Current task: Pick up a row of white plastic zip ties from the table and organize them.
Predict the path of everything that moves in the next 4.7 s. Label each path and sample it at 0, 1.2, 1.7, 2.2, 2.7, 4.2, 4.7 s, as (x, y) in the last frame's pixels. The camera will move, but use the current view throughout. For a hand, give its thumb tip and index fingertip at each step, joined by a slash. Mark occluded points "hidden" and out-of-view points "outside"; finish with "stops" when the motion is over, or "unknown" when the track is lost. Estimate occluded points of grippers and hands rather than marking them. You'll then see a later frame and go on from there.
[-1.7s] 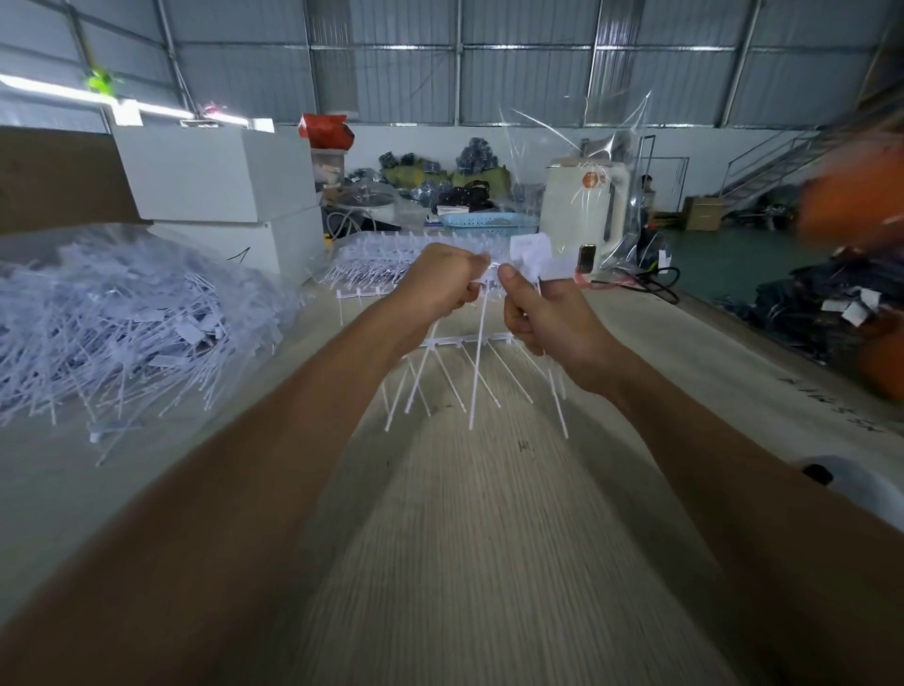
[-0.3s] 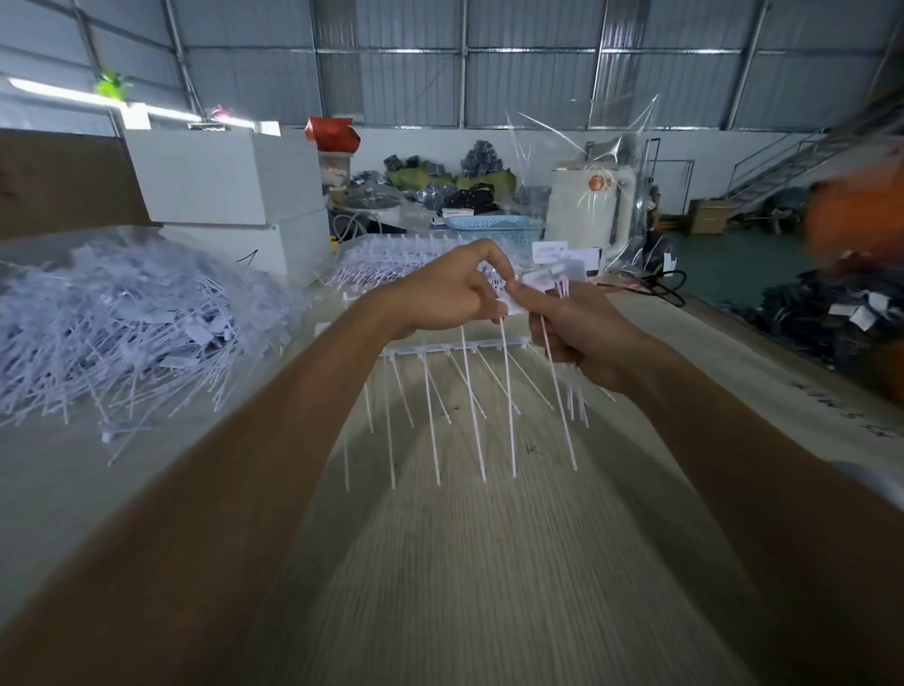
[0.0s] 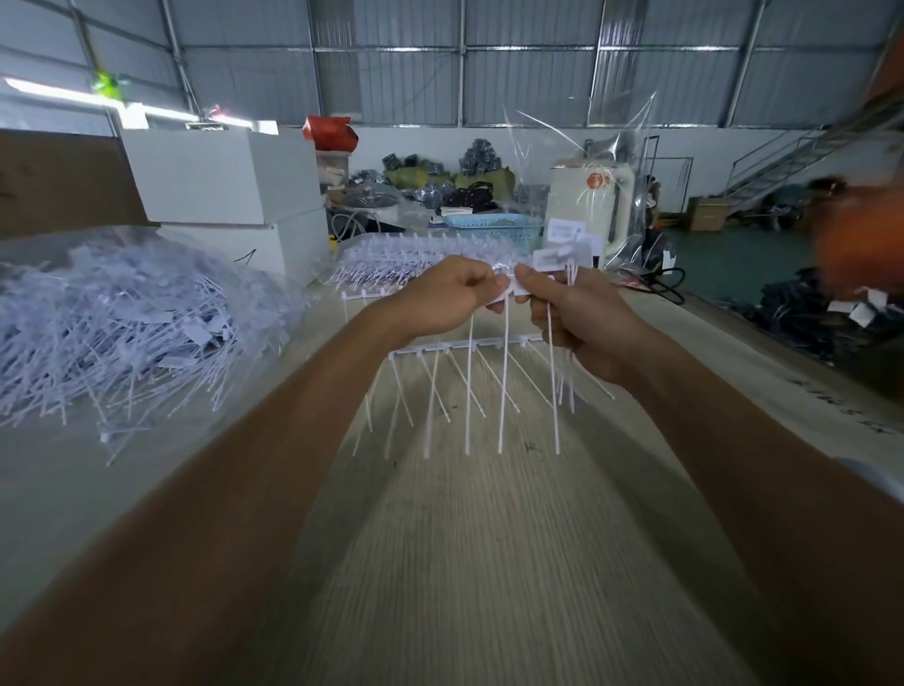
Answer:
row of white zip ties: (473, 308) (475, 314) (469, 316) (472, 306) (476, 308) (442, 288) (461, 283)
bunch of white zip ties: (568, 262) (599, 249) (562, 250) (596, 259) (567, 284) (503, 273) (623, 241)
left hand: (504, 278)/(496, 309) (516, 276)/(502, 311) (493, 296)/(513, 284) (484, 287)/(492, 279) (485, 288)/(493, 278) (468, 254)/(477, 277) (488, 227)/(474, 263)
right hand: (517, 268)/(520, 298) (558, 250)/(557, 271) (530, 259)/(519, 278) (535, 263)/(527, 282) (520, 295)/(515, 309) (512, 282)/(505, 282) (597, 234)/(581, 250)

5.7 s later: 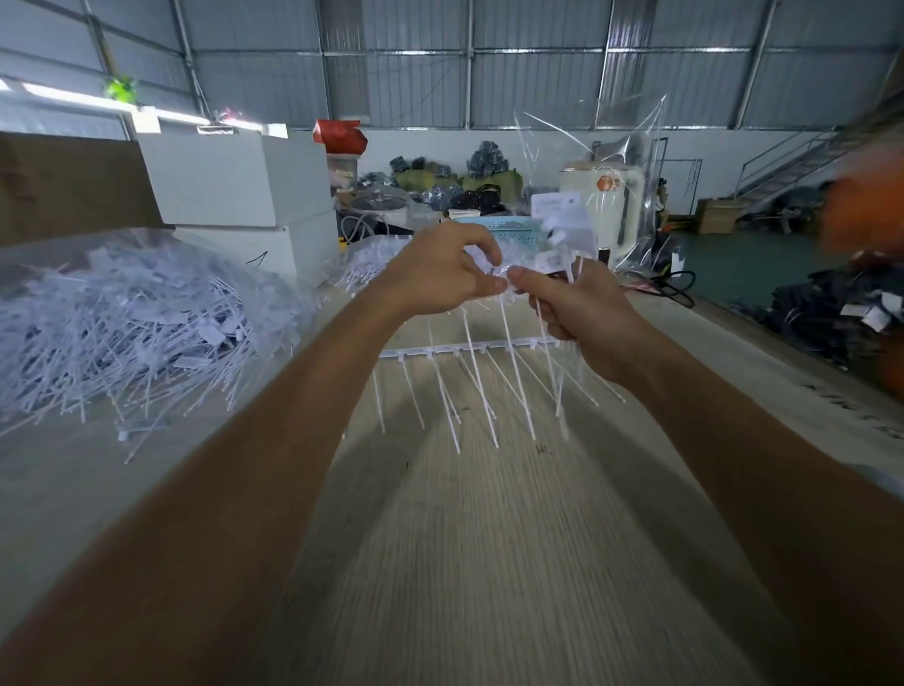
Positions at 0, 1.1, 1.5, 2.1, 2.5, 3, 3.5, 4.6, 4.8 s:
row of white zip ties: (487, 300) (465, 289) (485, 302) (497, 304) (488, 292) (465, 283) (477, 279) (510, 280) (512, 276)
bunch of white zip ties: (568, 240) (544, 248) (608, 236) (576, 239) (559, 235) (520, 269) (531, 243) (593, 253) (606, 248)
left hand: (507, 283)/(496, 274) (498, 251)/(482, 267) (498, 264)/(504, 296) (502, 282)/(495, 283) (494, 257)/(480, 272) (464, 279)/(472, 277) (483, 257)/(485, 266) (496, 273)/(522, 264) (496, 269)/(522, 258)
right hand: (512, 270)/(522, 284) (523, 251)/(520, 266) (575, 253)/(574, 272) (514, 271)/(542, 291) (518, 260)/(521, 271) (526, 286)/(511, 264) (523, 263)/(507, 259) (535, 286)/(540, 284) (552, 266)/(539, 297)

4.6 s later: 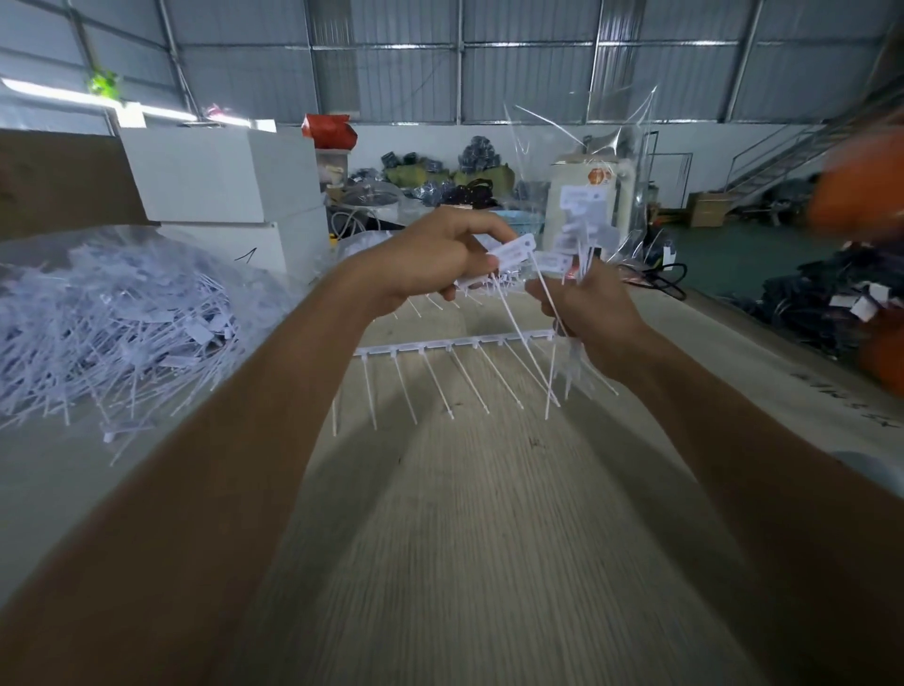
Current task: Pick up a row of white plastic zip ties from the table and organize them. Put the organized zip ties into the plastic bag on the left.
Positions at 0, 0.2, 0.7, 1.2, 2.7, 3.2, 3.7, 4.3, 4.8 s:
bunch of white zip ties: (585, 243) (598, 238) (589, 230) (579, 230) (551, 236) (572, 227) (627, 232) (365, 220) (99, 371)
left hand: (488, 264)/(514, 255) (488, 261)/(514, 249) (492, 270)/(486, 265) (478, 242)/(485, 248) (489, 263)/(493, 239) (509, 249)/(494, 245) (566, 264)/(558, 314) (293, 257)/(286, 314) outside
right hand: (527, 278)/(532, 275) (544, 257)/(532, 289) (540, 236)/(531, 266) (516, 226)/(527, 272) (508, 249)/(504, 274) (530, 240)/(531, 251) (588, 223)/(576, 228) (403, 314)/(395, 279) (412, 323)/(399, 296)

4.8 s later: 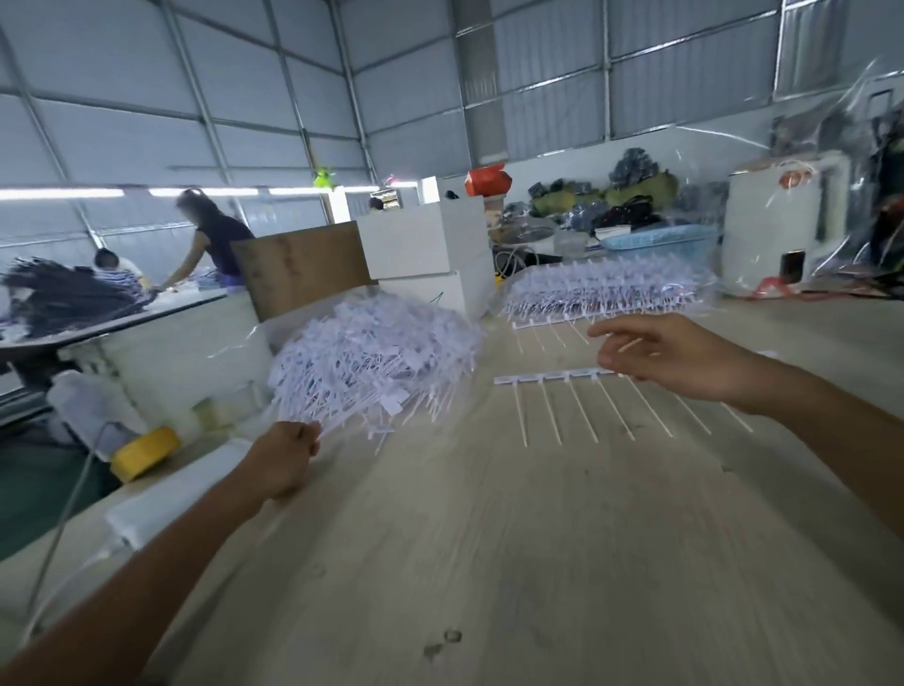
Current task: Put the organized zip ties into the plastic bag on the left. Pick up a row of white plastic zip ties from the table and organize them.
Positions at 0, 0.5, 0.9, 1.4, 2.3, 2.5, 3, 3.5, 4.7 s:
bunch of white zip ties: (364, 396) (393, 372) (398, 341) hidden hidden hidden hidden hidden hidden
row of white zip ties: (600, 385) (600, 385) (600, 385) (600, 385) (624, 392) (643, 398) (622, 397) (610, 397) (596, 414)
left hand: (314, 423)/(315, 453) (369, 388)/(376, 410) (379, 356)/(376, 364) (431, 381)/(427, 381) (601, 378)/(589, 360) (596, 393)/(585, 397) (683, 357)/(677, 347) (695, 367)/(695, 365) (702, 395)/(698, 389)
right hand: (599, 360)/(584, 335) (586, 370)/(569, 341) (580, 372)/(564, 346) (568, 394)/(552, 367) (664, 386)/(649, 393) (717, 361)/(709, 358) (736, 378)/(725, 375) (738, 376)/(730, 380) (747, 379)/(740, 385)

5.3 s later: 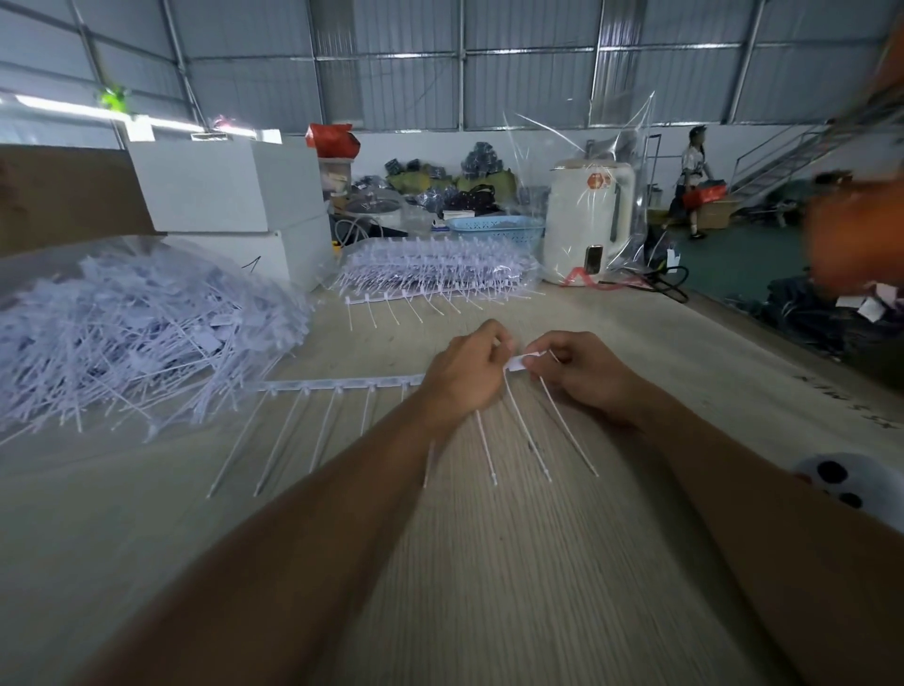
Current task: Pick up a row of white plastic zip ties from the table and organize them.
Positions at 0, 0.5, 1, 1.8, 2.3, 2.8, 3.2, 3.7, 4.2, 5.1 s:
bunch of white zip ties: hidden (537, 342) (529, 328) (536, 324) (539, 318) (532, 325) (540, 342) (544, 335) (516, 326) (556, 320)
left hand: (508, 341)/(512, 347) (490, 352)/(495, 372) (494, 358)/(496, 378) (495, 340)/(494, 358) (476, 346)/(492, 353) (489, 346)/(496, 336) (481, 354)/(495, 358) (486, 346)/(491, 369) (482, 345)/(485, 362) (492, 360)/(506, 372)
right hand: (530, 358)/(528, 362) (526, 366)/(527, 371) (522, 331)/(529, 335) (524, 342)/(534, 311) (527, 319)/(526, 343) (501, 357)/(530, 355) (511, 365)/(520, 379) (515, 349)/(520, 367) (508, 346)/(513, 340) (553, 329)/(568, 349)

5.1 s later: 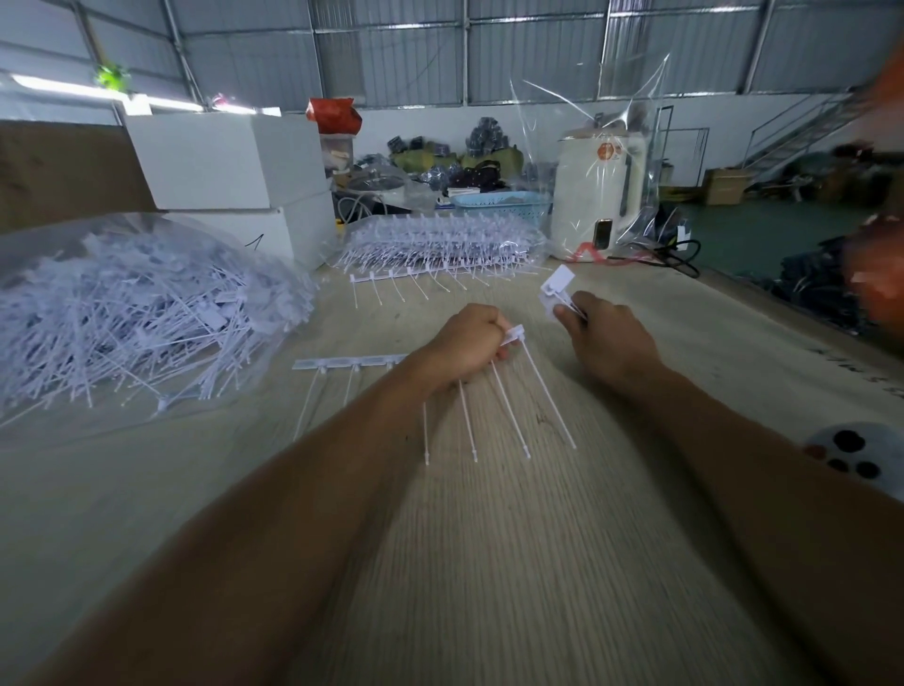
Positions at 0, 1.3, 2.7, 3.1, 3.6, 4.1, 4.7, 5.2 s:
row of white zip ties: (412, 368) (432, 364) (426, 364) (432, 363) (442, 363) (447, 360) (438, 364) (428, 364)
bunch of white zip ties: (564, 294) (530, 306) (532, 288) (529, 263) (533, 287) (538, 289) (504, 303) (497, 309)
left hand: (497, 336)/(512, 347) (505, 336)/(501, 323) (481, 337)/(487, 347) (479, 327)/(504, 326) (501, 318)/(496, 323) (496, 311)/(486, 345) (492, 319)/(490, 356) (493, 324)/(495, 351)
right hand: (560, 304)/(575, 324) (516, 325)/(526, 342) (543, 301)/(555, 335) (538, 280)/(541, 316) (506, 321)/(523, 346) (515, 317)/(518, 335) (508, 335)/(522, 338) (504, 334)/(517, 337)

